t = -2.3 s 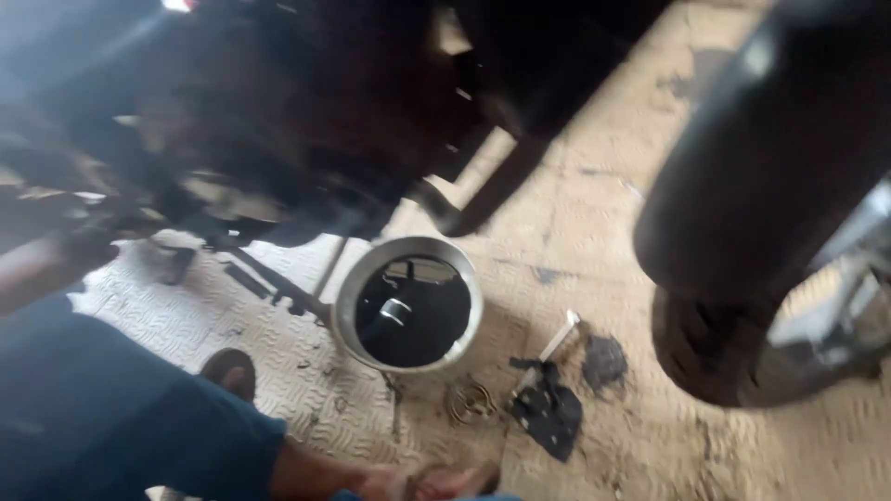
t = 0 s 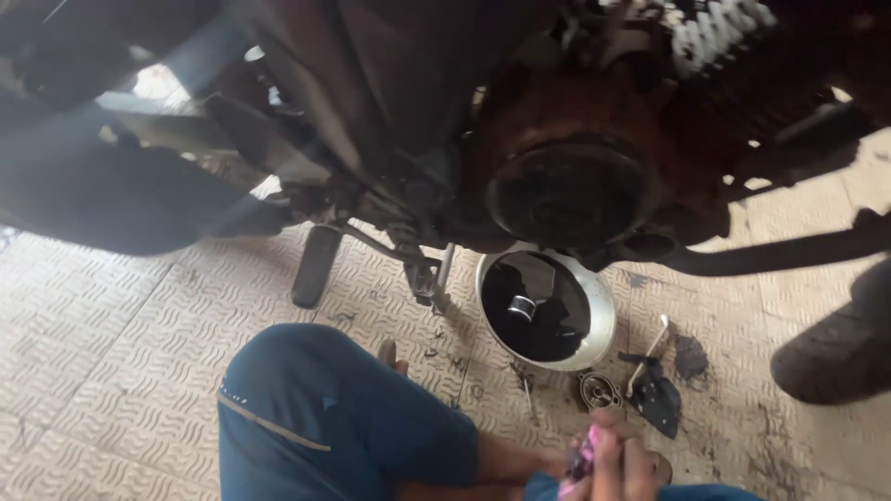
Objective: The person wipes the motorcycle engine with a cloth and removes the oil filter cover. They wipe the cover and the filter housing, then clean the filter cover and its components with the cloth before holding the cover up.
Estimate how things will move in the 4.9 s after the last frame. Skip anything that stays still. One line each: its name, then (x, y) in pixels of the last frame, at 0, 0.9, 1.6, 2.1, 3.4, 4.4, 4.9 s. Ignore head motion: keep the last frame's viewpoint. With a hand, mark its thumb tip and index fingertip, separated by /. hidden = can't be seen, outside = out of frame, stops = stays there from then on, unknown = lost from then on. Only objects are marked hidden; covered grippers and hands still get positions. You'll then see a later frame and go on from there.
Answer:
pink cloth rag: (583, 459) hidden (607, 296) (599, 307) (617, 303) (609, 292) (611, 293)
left hand: (504, 418)/(547, 430) (565, 352)/(596, 372) (589, 284)/(594, 291) (527, 336)/(529, 335) (532, 371)/(542, 348) (552, 372)/(559, 349) (560, 381)/(566, 361)
right hand: (621, 459)/(617, 447) (615, 379)/(592, 347) (609, 316)/(617, 285) (592, 330)/(601, 296) (619, 334)/(631, 288) (608, 312)/(635, 261) (607, 307)/(645, 257)

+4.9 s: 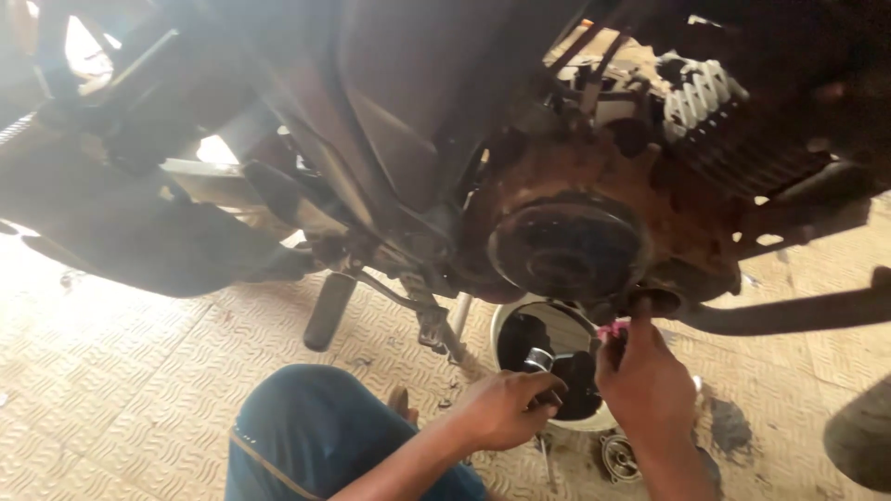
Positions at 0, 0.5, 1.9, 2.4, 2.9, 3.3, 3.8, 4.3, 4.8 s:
pink cloth rag: (614, 330) (615, 329) (665, 341) (725, 337) (652, 327) (637, 340) (631, 339) (698, 342) (673, 308)
left hand: (553, 411)/(562, 392) (548, 415)/(557, 395) (561, 420)/(571, 404) (557, 424)/(571, 404) (555, 430)/(568, 409) (549, 440)/(567, 416) (553, 442)/(564, 414) (554, 434)/(563, 408) (548, 444)/(559, 410)
right hand: (608, 343)/(650, 297) (606, 337)/(644, 297) (651, 357)/(693, 307) (700, 342)/(720, 322) (647, 347)/(665, 307) (626, 354)/(661, 306) (627, 354)/(651, 307) (674, 343)/(691, 337) (674, 324)/(686, 308)

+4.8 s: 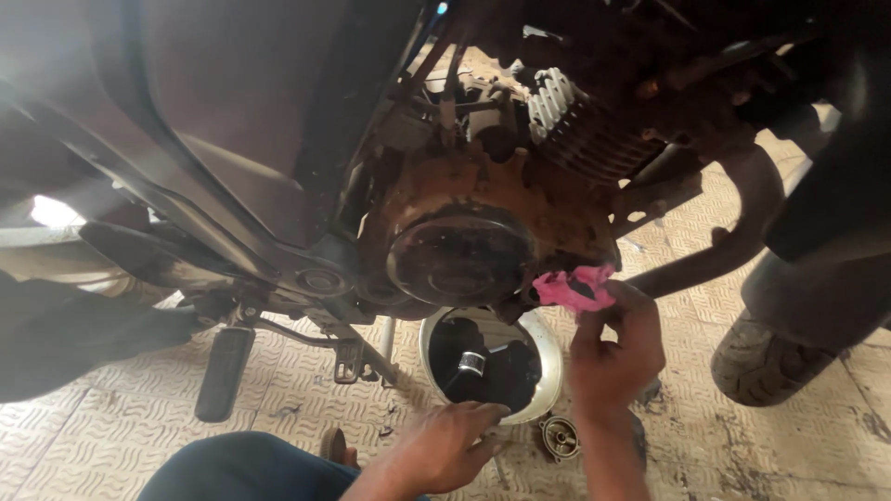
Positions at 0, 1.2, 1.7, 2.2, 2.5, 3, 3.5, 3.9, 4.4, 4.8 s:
pink cloth rag: (574, 288) (571, 303) (596, 307) (550, 304) (569, 301) (569, 301) (559, 304) (553, 356) (569, 295) (581, 296)
right hand: (578, 302)/(584, 286) (547, 331)/(564, 304) (536, 334)/(568, 285) (553, 321)/(548, 295) (550, 345)/(549, 303) (539, 327)/(550, 294) (567, 313)/(561, 295) (564, 355)/(555, 337) (569, 330)/(568, 299) (553, 316)/(562, 283)

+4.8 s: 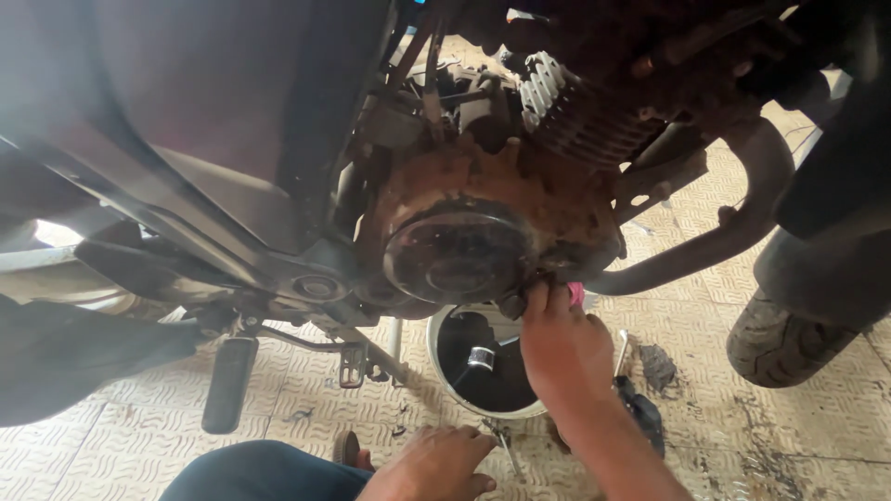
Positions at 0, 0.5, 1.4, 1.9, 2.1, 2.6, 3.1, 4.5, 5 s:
pink cloth rag: (572, 294) (578, 282) (618, 284) (582, 287) (582, 296) (528, 312) (550, 289) (530, 292) (510, 342)
left hand: (489, 489)/(485, 454) (491, 491)/(492, 449) (484, 483)/(479, 448) (484, 480)/(480, 447) (483, 481)/(484, 445) (486, 480)/(485, 445) (486, 477)/(483, 444) (482, 475)/(481, 439) (483, 473)/(484, 434)
right hand: (545, 315)/(552, 280) (558, 320)/(553, 292) (605, 319)/(601, 301) (579, 303)/(586, 293) (570, 306)/(585, 293) (525, 330)/(531, 310) (535, 314)/(532, 298) (532, 305)/(520, 280) (531, 336)/(517, 322)

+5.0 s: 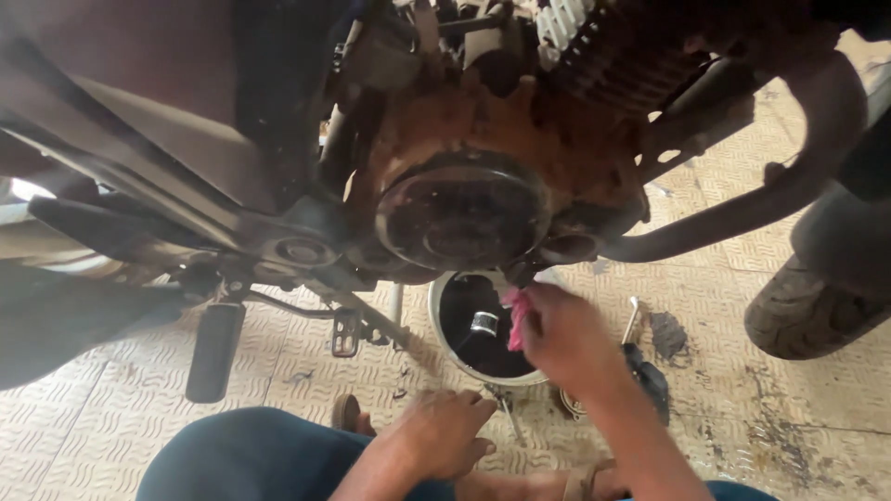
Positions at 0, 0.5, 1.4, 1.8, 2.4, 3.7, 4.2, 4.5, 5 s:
pink cloth rag: (518, 315) (542, 263) (597, 265) (566, 244) (577, 314) (576, 253) (555, 246) (572, 249) (580, 255)
right hand: (540, 309)/(525, 294) (542, 277)/(537, 254) (604, 271)/(615, 260) (574, 244)/(572, 231) (589, 299)/(591, 292) (595, 273)/(596, 256) (581, 263)/(593, 249) (545, 286)/(554, 239) (522, 296)/(553, 239)

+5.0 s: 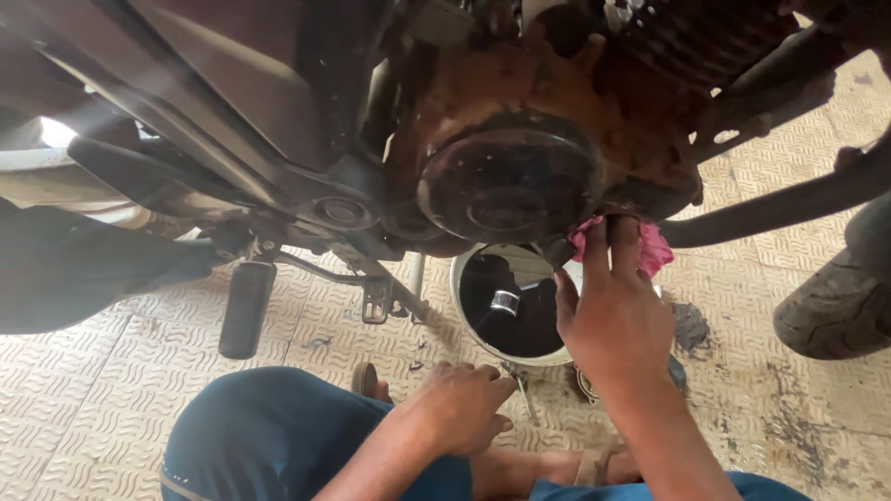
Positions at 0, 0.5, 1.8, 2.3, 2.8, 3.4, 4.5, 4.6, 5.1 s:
pink cloth rag: (626, 242) (620, 242) (591, 240) (611, 247) (609, 296) (603, 230) (610, 231) (618, 231) (598, 224)
right hand: (560, 281)/(598, 224) (556, 269)/(598, 215) (597, 271)/(614, 226) (609, 254)/(603, 246) (621, 308)/(624, 279) (576, 269)/(618, 218) (588, 279)/(602, 228) (606, 261)/(615, 229) (594, 249)/(601, 226)

